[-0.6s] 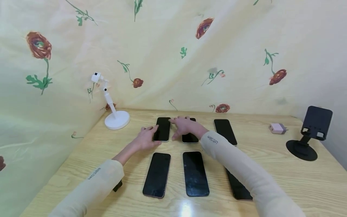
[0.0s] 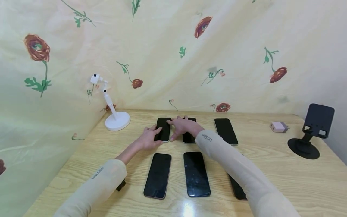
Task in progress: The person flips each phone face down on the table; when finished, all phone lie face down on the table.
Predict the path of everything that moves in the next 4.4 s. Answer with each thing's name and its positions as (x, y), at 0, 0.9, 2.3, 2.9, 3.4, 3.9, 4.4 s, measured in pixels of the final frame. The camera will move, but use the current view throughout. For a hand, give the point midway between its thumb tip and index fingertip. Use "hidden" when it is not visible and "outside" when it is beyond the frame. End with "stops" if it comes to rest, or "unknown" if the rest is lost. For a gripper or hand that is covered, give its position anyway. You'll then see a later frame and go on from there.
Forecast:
white smartphone: (163, 130) (163, 129) (161, 125) (158, 125) (156, 126) stops
left hand: (168, 134) (168, 135) (166, 128) (164, 128) (161, 129) (160, 129) (157, 132)
right hand: (174, 130) (173, 129) (167, 121) (163, 123) (161, 126) (162, 130) (163, 134)

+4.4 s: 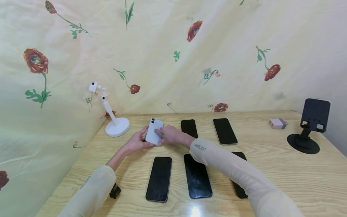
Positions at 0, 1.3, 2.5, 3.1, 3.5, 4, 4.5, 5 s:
left hand: (156, 135) (157, 137) (163, 135) (194, 134) (195, 136) (195, 135) (195, 134) (194, 131)
right hand: (162, 137) (164, 141) (185, 120) (202, 126) (203, 128) (203, 128) (202, 125) (201, 122)

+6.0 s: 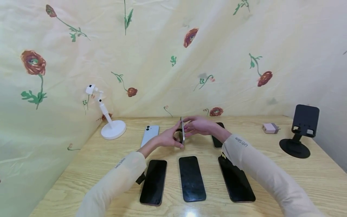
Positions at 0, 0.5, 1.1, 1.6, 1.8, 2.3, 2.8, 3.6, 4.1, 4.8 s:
left hand: (188, 133) (187, 134) (184, 134) (184, 135) (184, 136) (185, 137) (184, 139) (185, 140) stops
right hand: (190, 124) (184, 127) (183, 130) (185, 133) (185, 134) (187, 136) (187, 137) stops

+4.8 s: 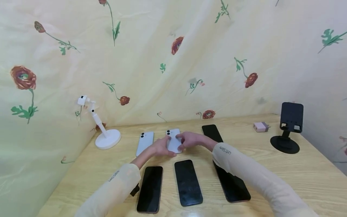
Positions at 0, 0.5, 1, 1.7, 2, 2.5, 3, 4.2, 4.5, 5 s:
left hand: (179, 145) (194, 141) (215, 139) (220, 142) (220, 142) (220, 142) (219, 141) (220, 135) stops
right hand: (183, 142) (203, 125) (224, 130) (225, 134) (224, 133) (224, 133) (224, 131) (221, 126) (220, 126) (218, 126)

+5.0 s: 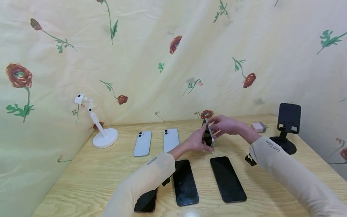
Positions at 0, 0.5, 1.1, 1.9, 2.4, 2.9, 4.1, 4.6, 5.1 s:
white smartphone: (208, 133) (207, 133) (207, 133) (203, 134) (203, 135) (201, 136) (201, 138) stops
left hand: (216, 136) (217, 136) (214, 132) (210, 132) (208, 133) (205, 134) (203, 140) stops
right hand: (216, 126) (213, 126) (211, 126) (208, 129) (208, 132) (208, 135) (209, 139) stops

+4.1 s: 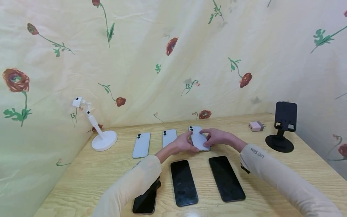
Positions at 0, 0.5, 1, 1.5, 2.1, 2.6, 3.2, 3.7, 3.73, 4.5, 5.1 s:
left hand: (201, 141) (202, 142) (203, 142) (202, 143) (183, 155) (148, 188) (151, 195) (153, 197) stops
right hand: (207, 139) (208, 140) (208, 140) (209, 140) (209, 142) (187, 158) (161, 183) (159, 184) stops

